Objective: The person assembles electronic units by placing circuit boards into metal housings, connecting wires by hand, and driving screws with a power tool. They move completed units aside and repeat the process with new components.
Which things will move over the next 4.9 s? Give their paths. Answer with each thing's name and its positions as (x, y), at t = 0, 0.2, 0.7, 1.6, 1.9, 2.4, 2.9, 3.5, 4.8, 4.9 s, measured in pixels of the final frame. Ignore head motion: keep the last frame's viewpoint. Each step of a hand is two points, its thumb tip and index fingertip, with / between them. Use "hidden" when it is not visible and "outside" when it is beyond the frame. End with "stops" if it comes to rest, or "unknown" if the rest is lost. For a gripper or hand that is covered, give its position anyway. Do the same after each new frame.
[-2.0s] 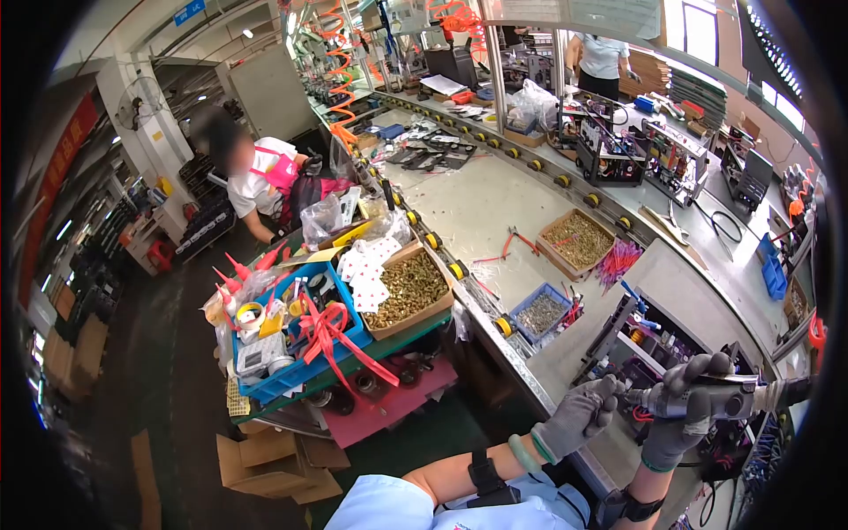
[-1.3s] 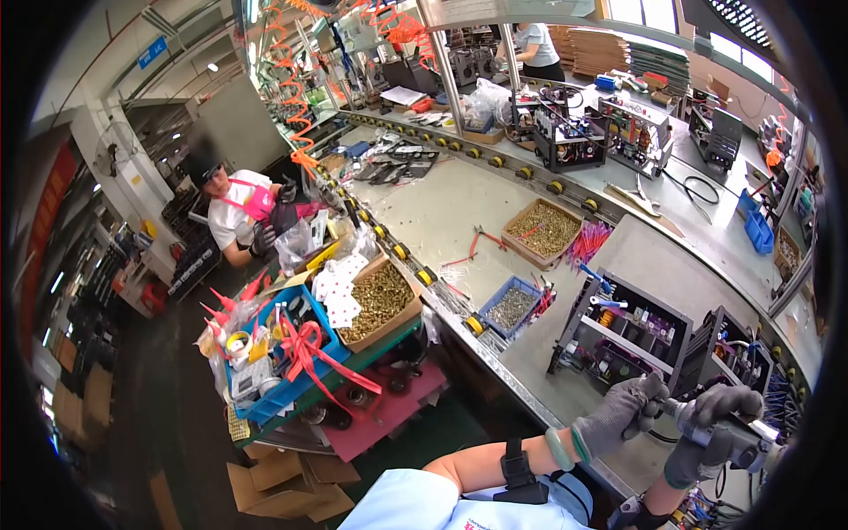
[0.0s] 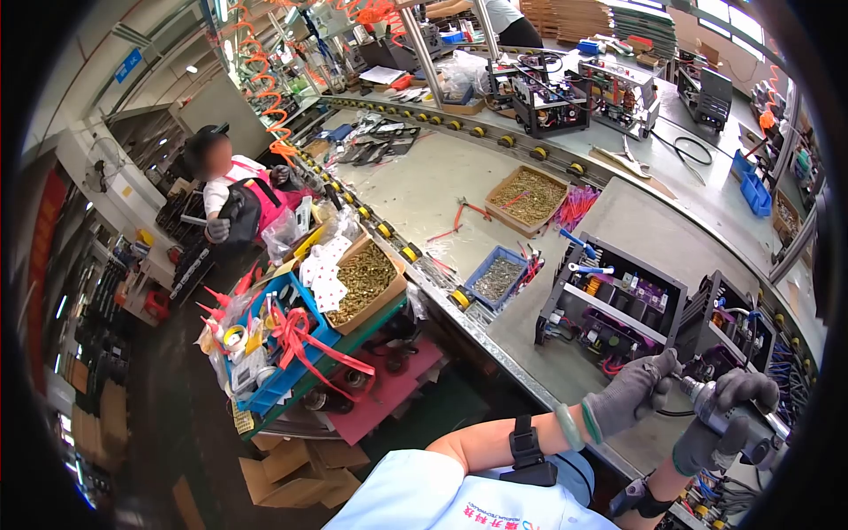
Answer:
pneumatic screwdriver: (733, 419) (730, 416) (736, 413) hidden hidden (775, 276) (760, 267) hidden (708, 524) (717, 518)
left hand: (669, 349)/(674, 370) (663, 349)/(670, 366) (669, 348)/(674, 365) (703, 368)/(705, 378) (722, 316)/(720, 293) (705, 338)/(693, 304) (701, 329)/(691, 308) (703, 329)/(695, 301) (640, 485)/(655, 482) (661, 494)/(677, 485)

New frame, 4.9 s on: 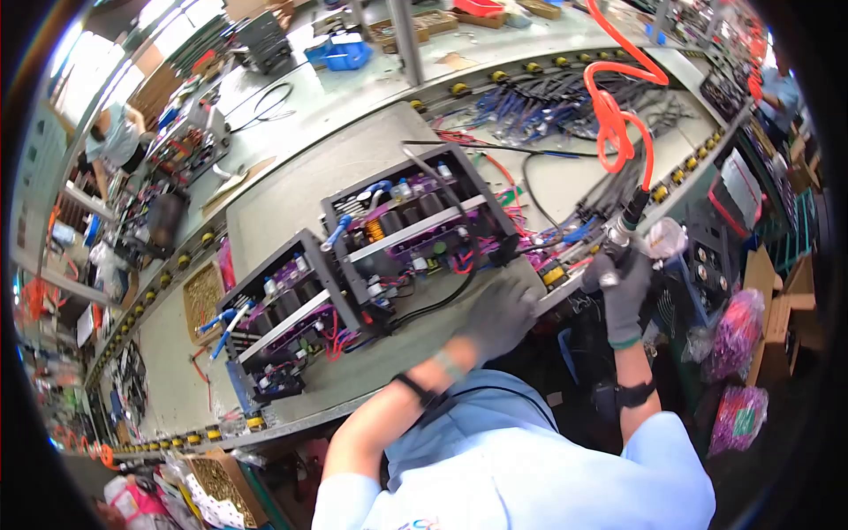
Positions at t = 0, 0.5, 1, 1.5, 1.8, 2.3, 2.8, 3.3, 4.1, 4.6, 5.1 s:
pneumatic screwdriver: (617, 241) (590, 255) stops
gray pallet board: (371, 258) (324, 273) (217, 364) (114, 386) stops
assembled black electronic unit: (285, 315) (260, 329) (157, 401) (104, 454) (104, 454) (104, 454) (104, 454) (104, 454) hidden hidden hidden
assembled black electronic unit: (417, 228) (393, 228) (210, 335) (110, 418) stops
black power cable: (510, 148) (510, 148) (510, 148) (256, 340) (231, 327) (198, 360) (186, 372) stops
white pallet board: (692, 73) (692, 73) hidden hidden hidden hidden hidden hidden (579, 101) (560, 107) (458, 133)
metal chassis with purple circuit board: (722, 90) (722, 90) (722, 90) (722, 90) (722, 90) (722, 90) (722, 90) (722, 90) (722, 90) (633, 128) (540, 172)
left hand: (531, 316)/(533, 293) (513, 287)/(508, 276) (329, 364)/(324, 357) (248, 350)/(235, 320) (229, 339)/(230, 339) (214, 376)/(195, 362) (258, 389)/(242, 391) (183, 470)/(185, 475) (313, 383)/(305, 374) (306, 380)/(298, 380) (305, 386)/(291, 380)
right hand: (600, 259)/(614, 238) (515, 253)/(519, 227) (300, 365)/(291, 335) (350, 271)/(348, 266) (332, 191)/(310, 186) (283, 372)/(258, 368) (342, 406)/(320, 401) (397, 361)/(378, 354) (522, 155)/(542, 140) (576, 153)/(580, 148) (452, 213)/(444, 189)

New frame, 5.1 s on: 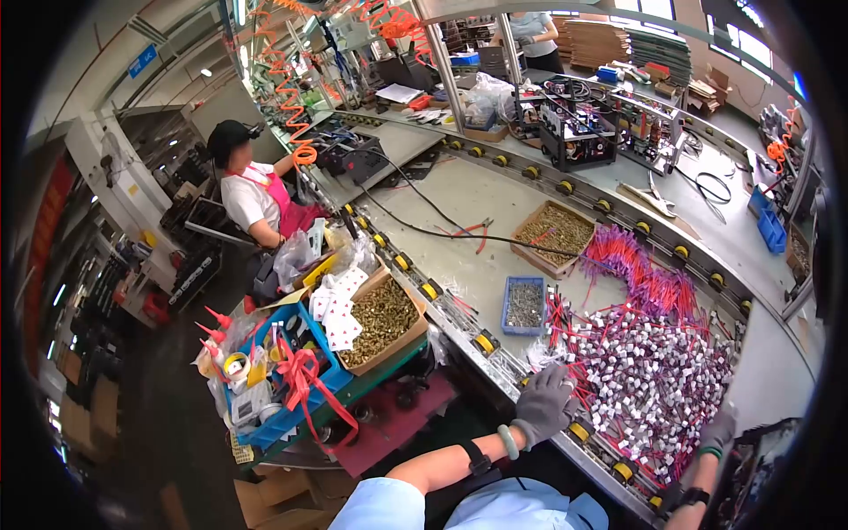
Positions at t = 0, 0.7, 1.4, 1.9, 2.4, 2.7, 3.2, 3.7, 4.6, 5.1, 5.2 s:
white pallet board: (771, 391) (688, 378) stops
metal chassis with purple circuit board: hidden (683, 408) (669, 411) (628, 413) (608, 410) (627, 407) (652, 386) (657, 397) (670, 410) stops
metal chassis with purple circuit board: hidden hidden (754, 392) (728, 442) (737, 447) (760, 453) stops
left hand: (574, 397)/(570, 380) (579, 372)/(573, 352) (612, 389)/(616, 377) (558, 407)/(558, 395) (538, 424)/(542, 411) (552, 418)/(557, 411) (591, 399)/(585, 380) (588, 427)/(593, 408) (673, 383)/(670, 366) stops
right hand: (712, 422)/(728, 404) (575, 435)/(581, 416) (728, 446)/(755, 450) (713, 490)/(726, 481) (702, 503)/(721, 496) (625, 470)/(672, 443) (683, 493)/(695, 481) (703, 495)/(723, 480) (717, 387)/(711, 371) (722, 385)/(713, 377) (719, 389)/(712, 381)

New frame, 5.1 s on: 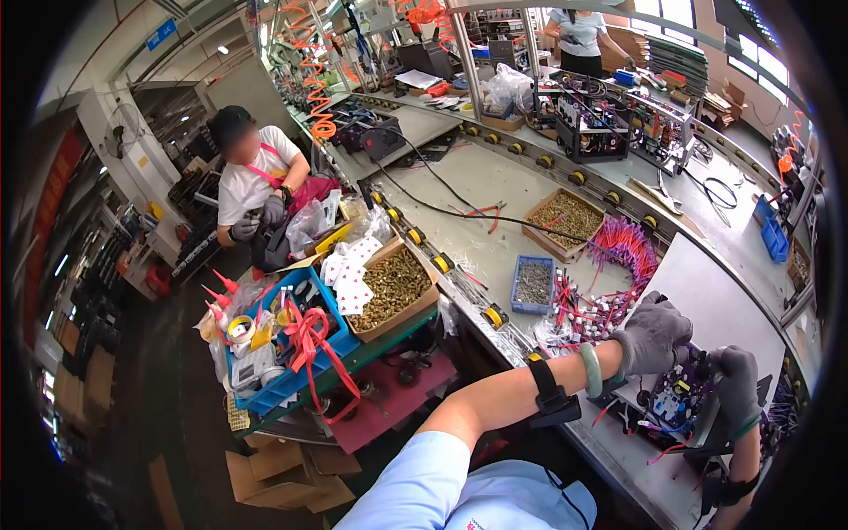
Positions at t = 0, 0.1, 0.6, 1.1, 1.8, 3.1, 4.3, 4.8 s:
left hand: (680, 354)/(676, 344) (680, 354)/(677, 343) (679, 350)/(679, 337) (680, 352)/(687, 329) (680, 349)/(687, 334) (696, 406)/(695, 401) (668, 329)/(677, 309) (667, 326)/(676, 308)
right hand: (723, 367)/(715, 358) (721, 371)/(714, 362) (725, 363)/(724, 361) (722, 366)/(723, 367) (719, 368)/(721, 365) (709, 412)/(713, 411) (714, 386)/(718, 391) (704, 393)/(710, 395)

